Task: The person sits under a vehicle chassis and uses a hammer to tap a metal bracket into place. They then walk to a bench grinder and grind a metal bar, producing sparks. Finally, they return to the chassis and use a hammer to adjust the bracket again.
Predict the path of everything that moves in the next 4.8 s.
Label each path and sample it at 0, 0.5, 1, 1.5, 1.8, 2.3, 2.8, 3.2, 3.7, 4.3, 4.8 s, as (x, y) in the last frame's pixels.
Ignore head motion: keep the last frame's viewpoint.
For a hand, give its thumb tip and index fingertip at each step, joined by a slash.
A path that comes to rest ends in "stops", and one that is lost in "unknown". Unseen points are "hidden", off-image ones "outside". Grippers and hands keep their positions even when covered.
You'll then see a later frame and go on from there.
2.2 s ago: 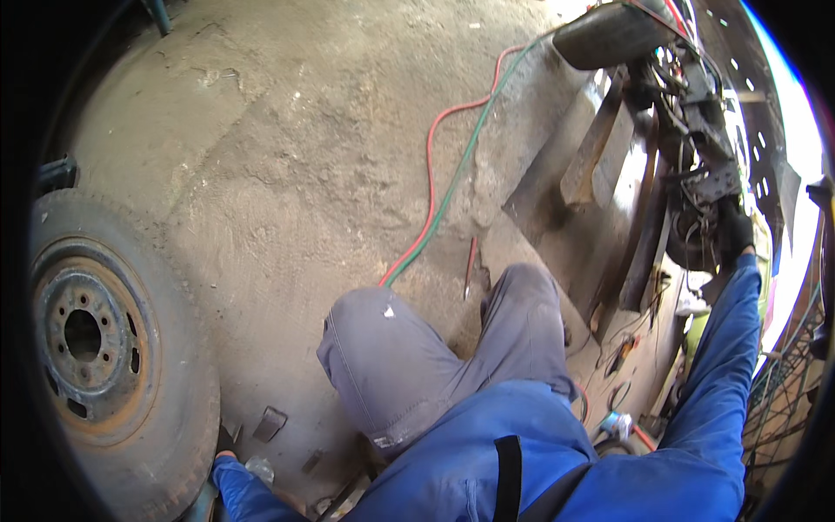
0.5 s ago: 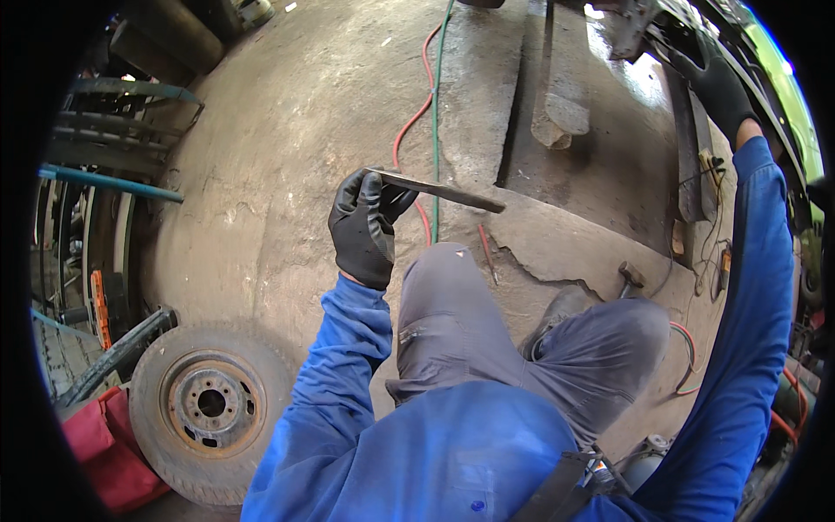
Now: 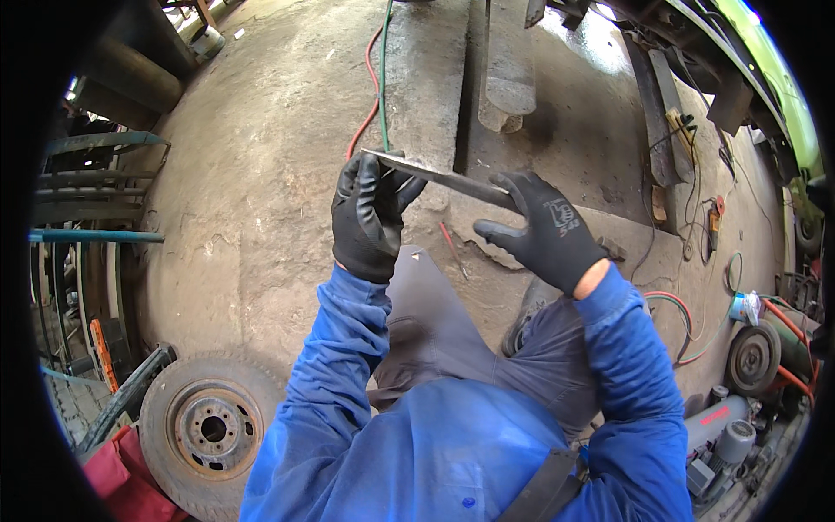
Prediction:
flat steel chisel bar: (446, 180) (455, 158) (441, 162) (435, 178) (475, 157) outside outside outside outside outside outside
left hand: (364, 163)/(378, 153) (407, 145)/(412, 125) (403, 147)/(405, 128) (349, 130)/(370, 125) (354, 121)/(380, 127) (495, 165)/(508, 160) (451, 222)/(463, 215) (435, 216)/(448, 209) (402, 204)/(411, 194) (411, 192)/(417, 182) (449, 114)/(453, 99)
right hand: (484, 222)/(498, 178) (500, 200)/(496, 193) (488, 194)/(479, 213) (483, 207)/(475, 220) (544, 172)/(514, 159) unknown

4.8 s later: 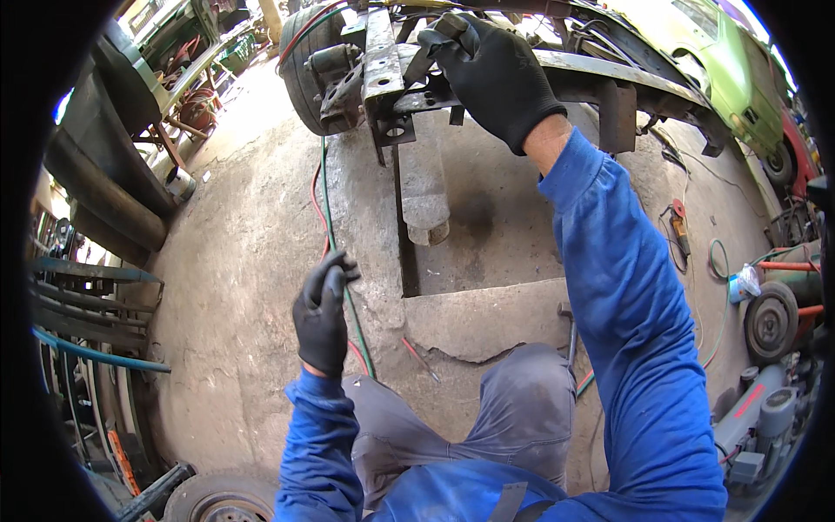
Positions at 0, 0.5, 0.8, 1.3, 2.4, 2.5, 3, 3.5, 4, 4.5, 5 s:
flat steel chisel bar: (428, 52) (428, 32) (408, 34) (396, 55) (415, 48) (418, 46) (422, 43) (441, 39) (463, 21) (470, 24) (503, 44)
short-handled sledgehammer: (570, 322) (570, 322) (570, 322) (570, 322) (564, 331) (563, 332) (572, 319) (633, 255) (657, 15) outside outside
left hand: (336, 271)/(342, 254) (433, 75)/(442, 29) (416, 75)/(428, 36) (420, 71)/(423, 58) (437, 67)/(440, 52) (441, 63)/(445, 49) (434, 64)/(448, 50) (454, 55)/(464, 46) (466, 16)/(449, 17) (468, 21)/(458, 18) (499, 49)/(482, 34)
right hand: (427, 41)/(434, 38) (421, 40)/(426, 37) (421, 60)/(428, 38) (576, 312)/(581, 308) (554, 350)/(565, 348) (554, 350)/(564, 348) (573, 335)/(575, 337) (632, 283)/(632, 287) (676, 65)/(646, 68) (602, 26)/(573, 27) (632, 31)/(605, 20)

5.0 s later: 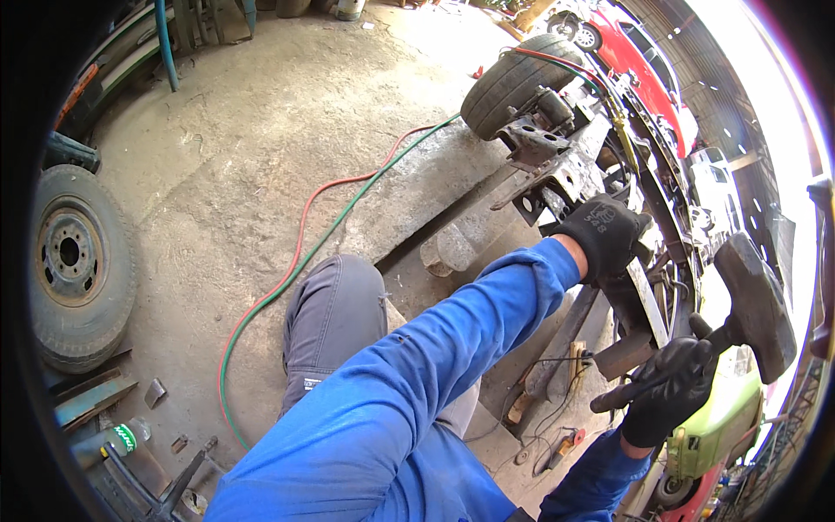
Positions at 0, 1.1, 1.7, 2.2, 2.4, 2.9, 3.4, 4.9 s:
flat steel chisel bar: (637, 248) (630, 221) (627, 214) (629, 218) (631, 259) (643, 255) (637, 239) (634, 241)
short-handled sledgehammer: (737, 324) (694, 298) (696, 301) (678, 284) (704, 342) (690, 374) (692, 356) (715, 337)
left hand: (632, 248)/(637, 228) (638, 226)/(643, 213) (634, 220)/(633, 211) (630, 219)/(628, 210) (630, 258)/(635, 247) (640, 251)/(643, 238) (635, 242)/(641, 222) (632, 241)/(638, 221)
right hand: (701, 344)/(697, 317) (661, 331)/(650, 324) (653, 336)/(659, 325) (650, 326)/(644, 327) (672, 358)/(662, 353) (651, 389)/(643, 386) (649, 370)/(638, 369) (667, 344)/(651, 346)

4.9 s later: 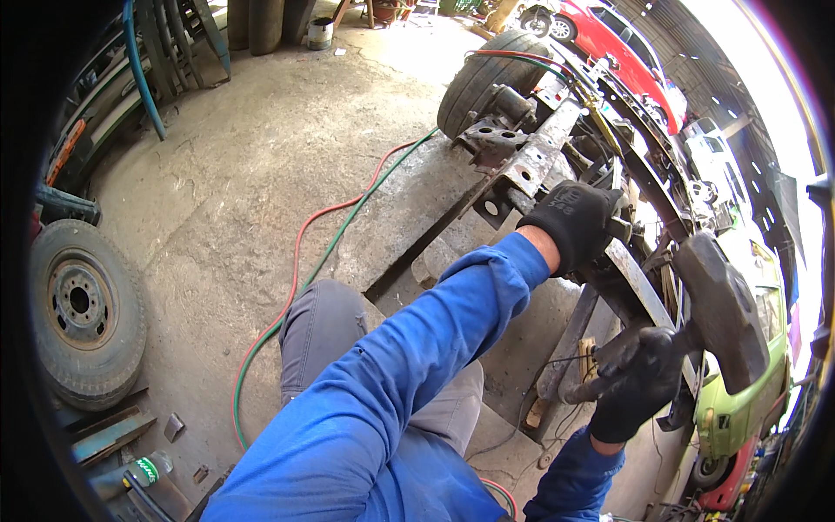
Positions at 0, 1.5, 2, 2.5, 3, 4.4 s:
flat steel chisel bar: (614, 227) (550, 333) (474, 385) (462, 332) (512, 224) (454, 263)
short-handled sledgehammer: (705, 324) (520, 418) (445, 439) (448, 445) (452, 453) (452, 453)
left hand: (612, 228)/(617, 205) (564, 362)/(599, 348) (494, 386)/(528, 362) (485, 325)/(503, 305) (516, 232)/(510, 202) (395, 141)/(442, 128)
right hand: (660, 334)/(643, 338) (505, 435)/(502, 447) (429, 453)/(436, 455) (585, 400)/(599, 391) (640, 284)/(646, 282) (652, 295)/(654, 288)

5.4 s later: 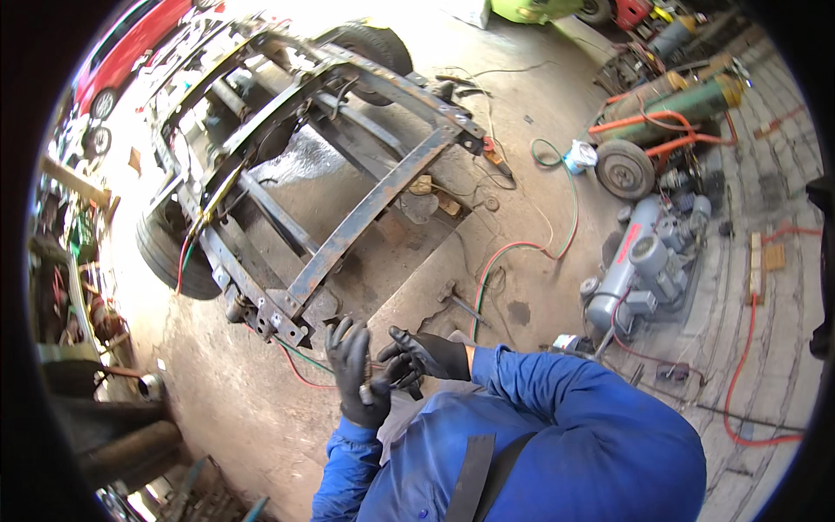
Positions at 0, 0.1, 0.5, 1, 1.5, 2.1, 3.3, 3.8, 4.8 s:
flat steel chisel bar: (372, 372) (415, 365) (519, 259) (546, 225) (522, 247) (590, 205) (609, 74) (587, 46) (602, 7)
left hand: (383, 375)/(366, 330) (434, 369)/(418, 323) (502, 322)/(518, 280) (539, 204)/(534, 177) (502, 213)/(505, 229) (581, 184)/(579, 189) (597, 62)/(595, 67) (580, 40)/(576, 41) (600, 2)/(599, 3)
right hand: (392, 334)/(383, 363) (406, 367)/(391, 347) (528, 260)/(508, 262) (560, 252)/(552, 240) (538, 283)/(542, 260) (598, 232)/(601, 219) (620, 87)/(616, 85) (599, 53)/(592, 54) (608, 12)/(608, 15)

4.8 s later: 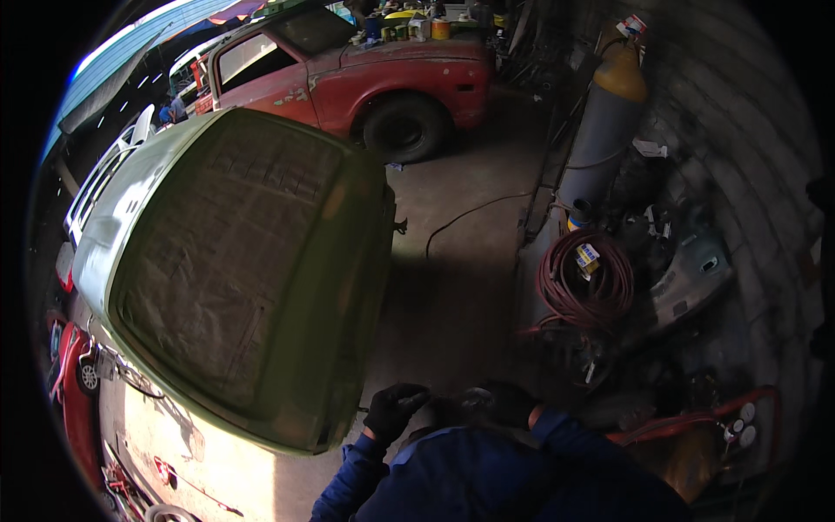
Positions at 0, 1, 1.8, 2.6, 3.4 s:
flat steel chisel bar: (445, 399) (480, 140) (531, 86) (534, 69) (539, 67)
left hand: (426, 399)/(426, 392) (465, 130)/(469, 134) (527, 79)/(529, 81) (530, 65)/(531, 67) (523, 65)/(524, 68)
right hand: (470, 407)/(471, 392) (487, 145)/(490, 150) (533, 88)/(531, 93) (535, 69)/(537, 75) (537, 65)/(539, 69)

